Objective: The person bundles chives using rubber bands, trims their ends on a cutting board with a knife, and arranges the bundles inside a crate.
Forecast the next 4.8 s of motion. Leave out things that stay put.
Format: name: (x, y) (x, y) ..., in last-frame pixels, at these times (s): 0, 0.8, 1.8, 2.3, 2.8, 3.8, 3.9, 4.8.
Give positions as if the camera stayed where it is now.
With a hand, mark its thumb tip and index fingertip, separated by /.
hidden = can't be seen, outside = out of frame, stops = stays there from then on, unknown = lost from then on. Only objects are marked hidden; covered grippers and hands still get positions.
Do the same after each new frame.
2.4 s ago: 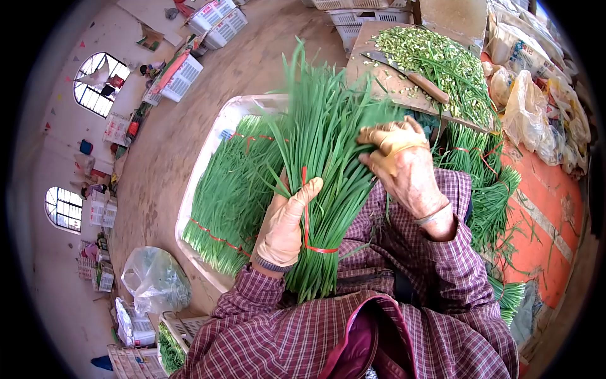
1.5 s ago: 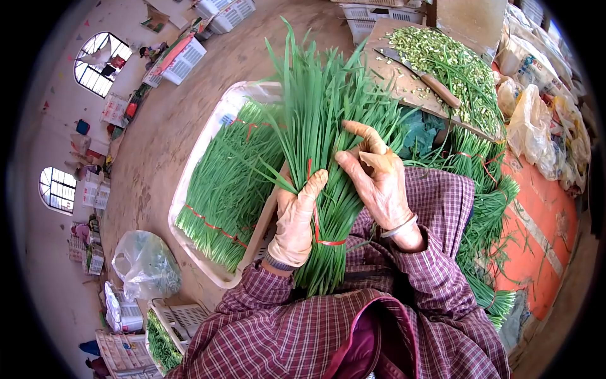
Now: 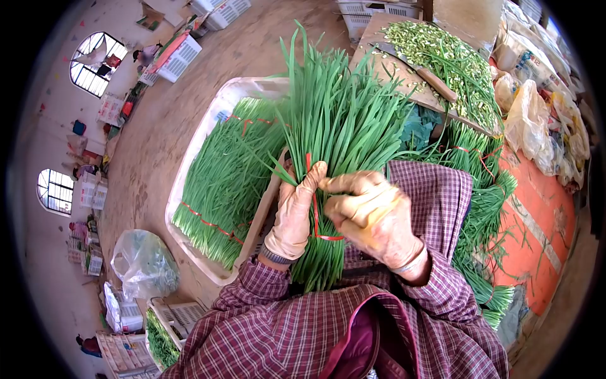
chive bundle with red band: (327, 161) (381, 144) (330, 167) (324, 176) (324, 175) (332, 175) (333, 175) (317, 184)
left hand: (321, 170)/(322, 158) (375, 178)/(357, 112) (317, 196)/(312, 164) (327, 199)/(321, 170) (333, 203)/(319, 163) (327, 197)/(321, 172) (328, 197)/(323, 172) (299, 190)/(303, 172)
right hand: (336, 216)/(333, 209) (357, 182)/(355, 159) (355, 185)/(350, 177) (344, 167)/(345, 160) (321, 164)/(332, 154) (427, 110)/(402, 118) (393, 125)/(386, 136) (368, 194)/(376, 191)

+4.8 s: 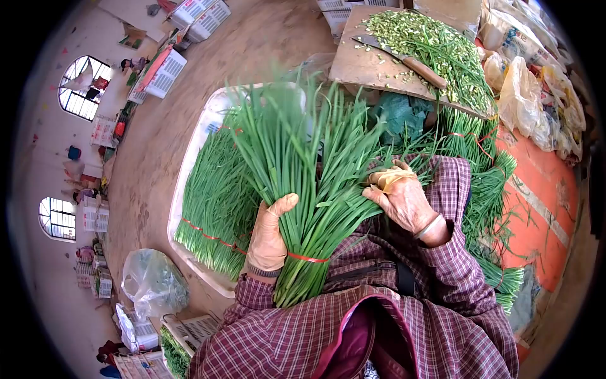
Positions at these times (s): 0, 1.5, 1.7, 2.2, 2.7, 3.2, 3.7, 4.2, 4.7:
chive bundle with red band: (311, 189) (298, 177) (266, 121) (260, 137) (276, 184) (294, 184) (297, 194) (298, 185) (318, 170)
left hand: (292, 198)/(295, 179) (271, 114)/(315, 118) (245, 158)/(278, 123) (190, 144)/(240, 97) (196, 163)/(275, 112) (217, 158)/(286, 125) (228, 165)/(311, 127) (233, 158)/(301, 122) (290, 139)/(308, 115)
right hand: (364, 194)/(372, 189) (328, 183)/(296, 153) (302, 160)/(309, 90) (284, 187)/(250, 156) (344, 121)/(342, 120) (286, 110)/(272, 89) (290, 101)/(292, 100) (317, 165)/(333, 154) (352, 61)/(348, 44)

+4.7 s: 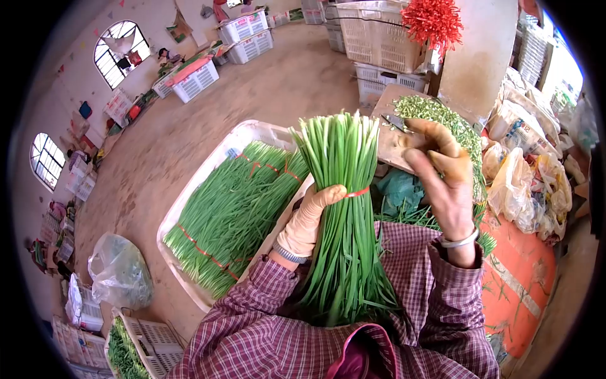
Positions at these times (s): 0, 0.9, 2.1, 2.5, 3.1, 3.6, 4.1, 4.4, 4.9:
chive bundle with red band: (346, 218) (360, 228) (363, 234) (365, 239) (367, 199) (362, 157) (318, 151) (317, 140) (317, 150)
left hand: (335, 189)/(346, 174) (380, 207)/(368, 177) (381, 222)/(370, 183) (385, 223)/(371, 183) (360, 178)/(364, 153) (328, 137)/(353, 125) (257, 124)/(270, 109) (228, 126)/(242, 110) (249, 138)/(260, 116)
right hand: (407, 153)/(406, 140) (393, 134)/(398, 134) (560, 63)/(551, 58) (391, 169)/(400, 170) (362, 220)/(381, 160) (356, 180)/(392, 120) (405, 215)/(401, 204) (456, 200)/(455, 190) (366, 182)/(366, 181)

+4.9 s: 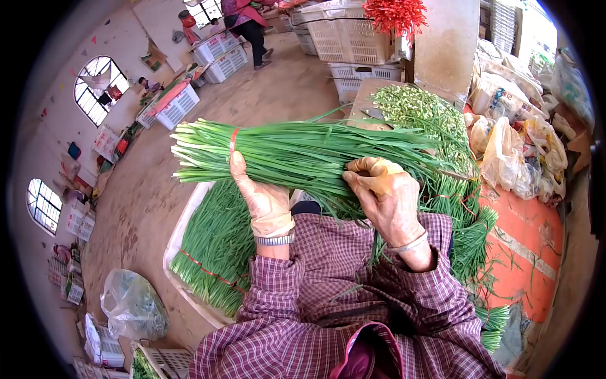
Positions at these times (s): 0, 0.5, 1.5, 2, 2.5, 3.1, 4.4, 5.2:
chive bundle with red band: (298, 156) (295, 163) (162, 210) (238, 198) (241, 218) (217, 206) stops
chive bundle with red band: (473, 242) (473, 242) (473, 242) (473, 242) (473, 242) (469, 243) (356, 140) (330, 136)
knife with wooden handle: (377, 117) (377, 117) (377, 117) (377, 117) (377, 117) (377, 117) (414, 127) (419, 138)
left hand: (231, 156)/(239, 133) (238, 165)/(251, 140) (118, 170)/(143, 143) (250, 167)/(250, 160) (263, 181)/(263, 181) (258, 200)/(238, 184) (373, 142)/(375, 110) (392, 147)/(381, 114)
right hand: (348, 178)/(348, 178) (324, 174)/(333, 181) (308, 269)/(303, 261) (429, 213)/(427, 216) (466, 245)/(462, 250) (470, 228)/(480, 238) (415, 134)/(422, 132) (428, 161)/(429, 164)

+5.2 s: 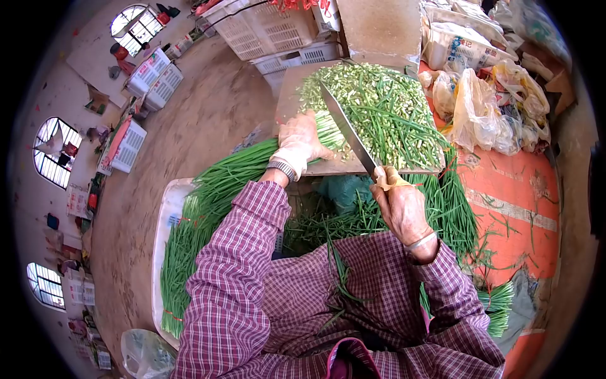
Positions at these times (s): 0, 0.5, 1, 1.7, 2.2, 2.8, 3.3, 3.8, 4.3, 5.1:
chive bundle with red band: (251, 166) (251, 166) (250, 167) (268, 162) (269, 165) (196, 205) (197, 228) (214, 214) (252, 268) (299, 281)
knife with wooden handle: (358, 147) (355, 151) (342, 133) hidden hidden (343, 130) stops
left hand: (330, 158)/(307, 117) (330, 154)/(311, 124) (329, 151)/(312, 123) (344, 143)/(320, 121) (310, 183)/(302, 184) (195, 225)/(216, 196) (168, 242)/(187, 215) (226, 264)/(211, 228) (261, 315)/(249, 273) (316, 322)/(300, 290)
right hand: (375, 179)/(379, 178) (369, 178)/(377, 181) (353, 156)/(361, 155) (366, 109)/(371, 106) (325, 139)/(291, 118) (270, 239)/(231, 201) (278, 270)/(248, 263) (220, 256)/(236, 183) (296, 244)/(313, 208) (294, 269)/(310, 260)

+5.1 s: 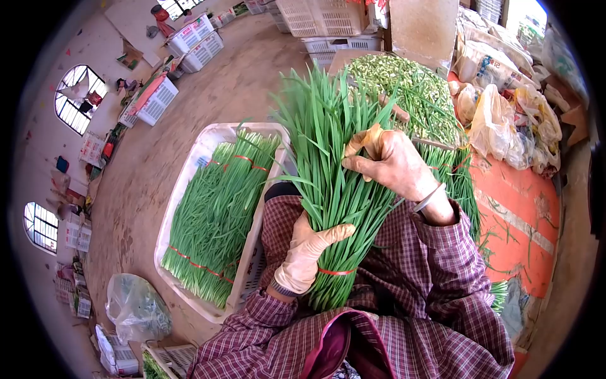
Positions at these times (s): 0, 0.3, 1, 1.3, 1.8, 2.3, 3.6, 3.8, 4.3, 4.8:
chive bundle with red band: (341, 189) (341, 191) (315, 187) (368, 159) (320, 175) (305, 173) (336, 205) (339, 206) (343, 209) (338, 197)
left hand: (352, 226)/(339, 200) (351, 227)/(340, 201) (322, 192)/(320, 172) (340, 205)/(332, 163) (301, 191)/(305, 168) (299, 187)/(291, 162) (346, 222)/(330, 197) (345, 225)/(331, 197) (356, 224)/(336, 195) (335, 204)/(337, 189)
right hand: (348, 164)/(360, 161) (342, 165)/(351, 161) (380, 153)/(401, 121) (356, 196)/(355, 178) (314, 215)/(320, 187) (330, 210)/(338, 212) (342, 183)/(346, 180) (381, 146)/(374, 147) (339, 192)/(349, 187) (357, 175)/(363, 146)

